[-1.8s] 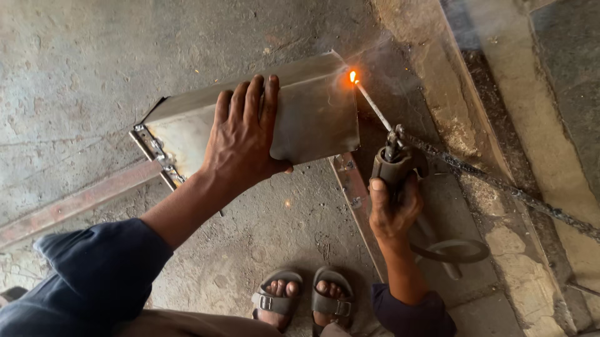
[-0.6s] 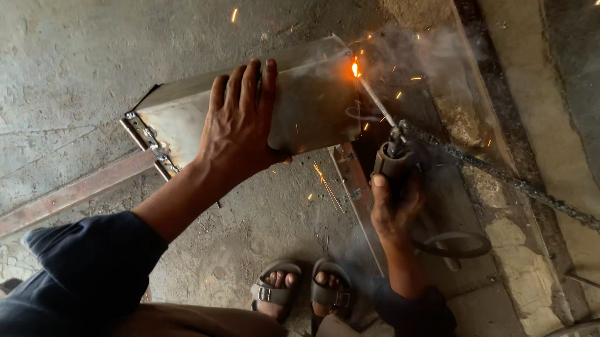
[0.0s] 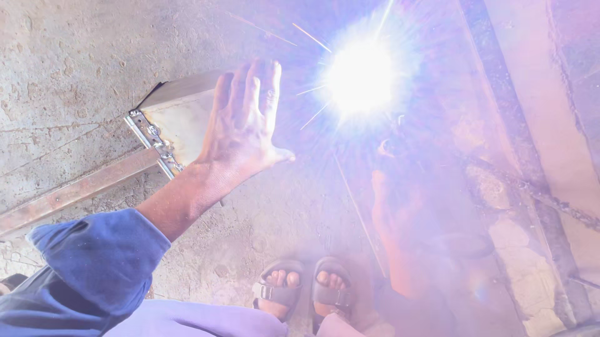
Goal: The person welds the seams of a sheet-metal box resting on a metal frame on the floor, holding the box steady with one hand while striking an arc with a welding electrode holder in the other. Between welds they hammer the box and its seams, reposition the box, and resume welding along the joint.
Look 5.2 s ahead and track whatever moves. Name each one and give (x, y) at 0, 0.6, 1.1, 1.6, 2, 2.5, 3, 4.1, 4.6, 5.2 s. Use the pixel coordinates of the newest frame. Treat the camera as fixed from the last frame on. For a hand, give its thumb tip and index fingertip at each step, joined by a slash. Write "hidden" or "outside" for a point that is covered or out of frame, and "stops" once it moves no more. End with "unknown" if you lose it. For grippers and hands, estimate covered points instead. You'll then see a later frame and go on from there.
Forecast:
welding electrode holder with rod and cable: (396, 159) (403, 171) (397, 167) (397, 169) (399, 172) (399, 172) (406, 186) (398, 182) stops
right hand: (380, 174)/(387, 156) (388, 190)/(410, 167) (381, 180)/(403, 164) (383, 178)/(392, 160) (385, 187)/(401, 164) (384, 185)/(397, 164) (390, 195)/(394, 179) (384, 193)/(386, 183) (384, 192)/(399, 173) (384, 196)/(400, 173)

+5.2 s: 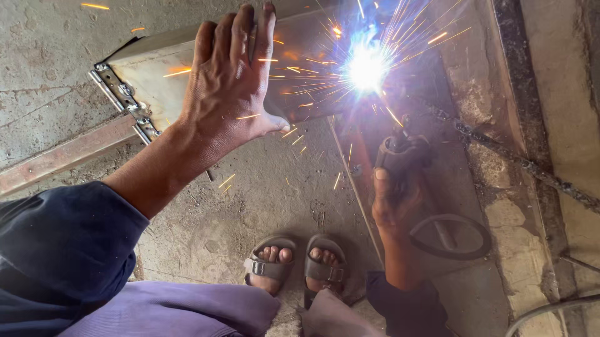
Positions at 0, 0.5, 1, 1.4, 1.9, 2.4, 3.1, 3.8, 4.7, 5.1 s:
welding electrode holder with rod and cable: (397, 158) (398, 159) (398, 160) (400, 164) (399, 164) (399, 164) (397, 166) (397, 168) (397, 174) (393, 173)
right hand: (382, 173)/(400, 149) (383, 172)/(405, 153) (383, 178)/(391, 170) (385, 178)/(408, 155) (384, 177)/(401, 157) (384, 179)/(404, 157) (385, 181)/(408, 159) (382, 182)/(394, 171) (382, 188)/(401, 169) (381, 187)/(396, 168)

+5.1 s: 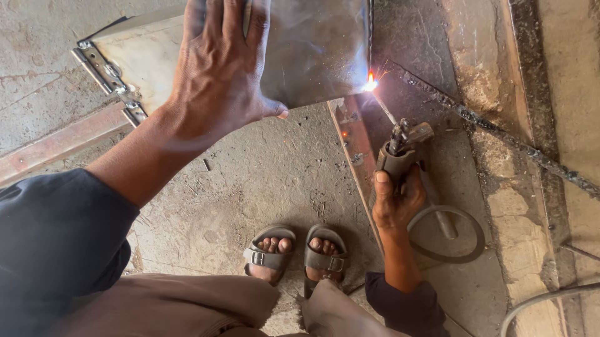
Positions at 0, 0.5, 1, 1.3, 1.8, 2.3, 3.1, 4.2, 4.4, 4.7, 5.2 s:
sheet-metal box with hinged lid: (236, 49) (239, 51) (247, 58) (261, 85) (263, 93) (255, 87) (250, 80) (255, 42) stops
welding electrode holder with rod and cable: (395, 162) (405, 161) (510, 247) (519, 270) (501, 271) (497, 258) (457, 227) stops
hammer with steel head: (430, 187) (430, 187) (430, 187) (430, 187) (430, 187) (430, 187) (430, 184) (472, 175) (458, 166) (395, 157) (390, 156)
left hand: (284, 116)/outside (285, 116)/outside (276, 111)/(267, 23) (278, 130)/(255, 49) (277, 149)/(273, 68) (268, 137)/(283, 59) (277, 136)/(266, 65) (268, 114)/(273, 5) (270, 114)/(274, 3) (269, 121)/(282, 8) (271, 118)/(286, 6)
right hand: (382, 176)/(398, 156) (387, 175)/(394, 160) (494, 228)/(503, 220) (508, 240)/(524, 249) (480, 243)/(508, 263) (470, 235)/(513, 247) (400, 175)/(429, 153) (459, 153)/(440, 136) (457, 145)/(417, 132) (408, 147)/(380, 142) (417, 142)/(387, 142)

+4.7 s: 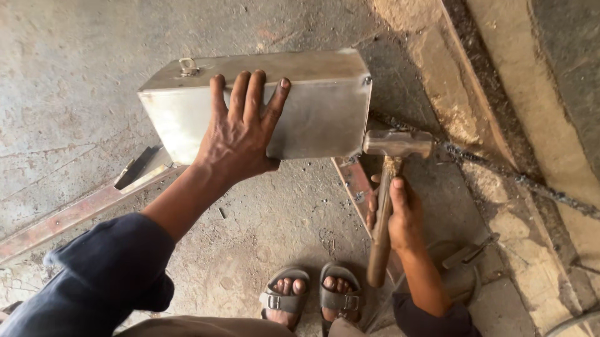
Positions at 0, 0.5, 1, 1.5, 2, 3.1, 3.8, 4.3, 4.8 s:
sheet-metal box with hinged lid: (259, 108) (260, 109) (263, 110) (262, 108) (267, 109) (273, 105) (272, 99) (269, 105) (263, 104)
hammer with steel head: (386, 197) (392, 195) (388, 195) (399, 177) (407, 158) outside (440, 181) (423, 133) (405, 158)
left hand: (277, 170)/(283, 80) (279, 167)/(286, 78) (285, 168)/(289, 76) (286, 166)/(293, 77) (289, 167)/(297, 80) (305, 148)/(298, 77) (289, 152)/(297, 57) (289, 157)/(294, 63) (283, 158)/(287, 63)
right hand: (405, 183)/(379, 180) (412, 178)/(385, 179) (409, 173)/(385, 180) (417, 156)/(391, 162) (428, 134)/(400, 143) outside/(573, 317) (463, 156)/(451, 153) (420, 122)/(417, 111) (410, 139)/(397, 143)

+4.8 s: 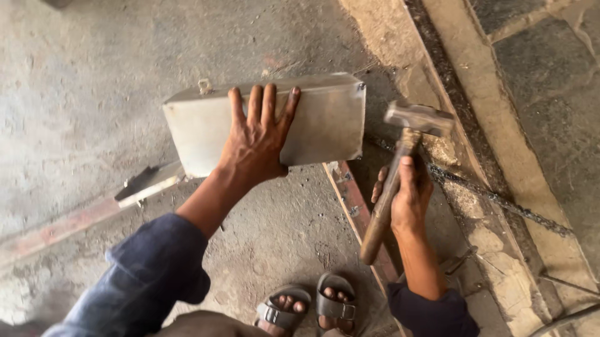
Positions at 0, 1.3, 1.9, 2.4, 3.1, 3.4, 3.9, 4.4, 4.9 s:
sheet-metal box with hinged lid: (267, 124) (257, 119) (258, 117) (254, 124) (251, 115) (256, 120) (262, 122) (261, 120) (253, 119)
welding electrode holder with rod and cable: (450, 267) (450, 267) (450, 267) (450, 267) (450, 267) (450, 267) (450, 267) (450, 267) (442, 277)
hammer with steel head: (396, 176) (373, 179) (389, 172) (387, 166) (404, 163) (391, 175) (394, 226) (405, 243) (405, 243)
left hand: (283, 175)/(292, 89) (272, 173)/(280, 82) (273, 179)/(284, 83) (265, 176)/(288, 92) (273, 178)/(287, 81) (278, 178)/(287, 83) (280, 173)/(288, 85) (281, 170)/(271, 77) (279, 165)/(272, 78)
right hand: (400, 160)/(387, 164) (364, 181)/(374, 166) (386, 184)/(396, 165) (394, 184)/(400, 170) (405, 179)/(410, 160) (405, 168)/(391, 156) (399, 205)/(388, 201) (439, 267)/(476, 278) (423, 259)/(441, 265)

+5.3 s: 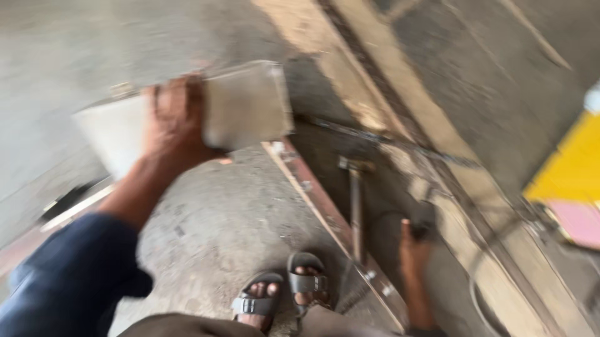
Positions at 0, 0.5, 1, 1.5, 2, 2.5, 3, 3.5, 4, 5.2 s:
sheet-metal box with hinged lid: (187, 117) (211, 119) (209, 125) (214, 124) (217, 121) (215, 120) stops
welding electrode holder with rod and cable: (422, 223) (437, 153) (473, 262) (333, 164) (292, 157) (287, 142) (289, 147) (290, 148) (287, 145) (288, 149)
left hand: (230, 163)/(198, 75) (238, 163)/(213, 73) (228, 160)/(216, 91) (234, 157)/(220, 89) (239, 158)/(219, 89) (236, 161)/(219, 92) (239, 160)/(221, 89) (237, 159)/(219, 96) (237, 161)/(219, 93) (239, 157)/(221, 88)
right hand: (400, 212)/(420, 214) (431, 167)/(445, 152) (434, 250)/(450, 237) (328, 178)/(330, 165) (284, 161)/(298, 152) (275, 150)/(284, 148) (275, 151)/(292, 146) (280, 155)/(297, 146) (274, 152)/(289, 148) (277, 156)/(291, 153)

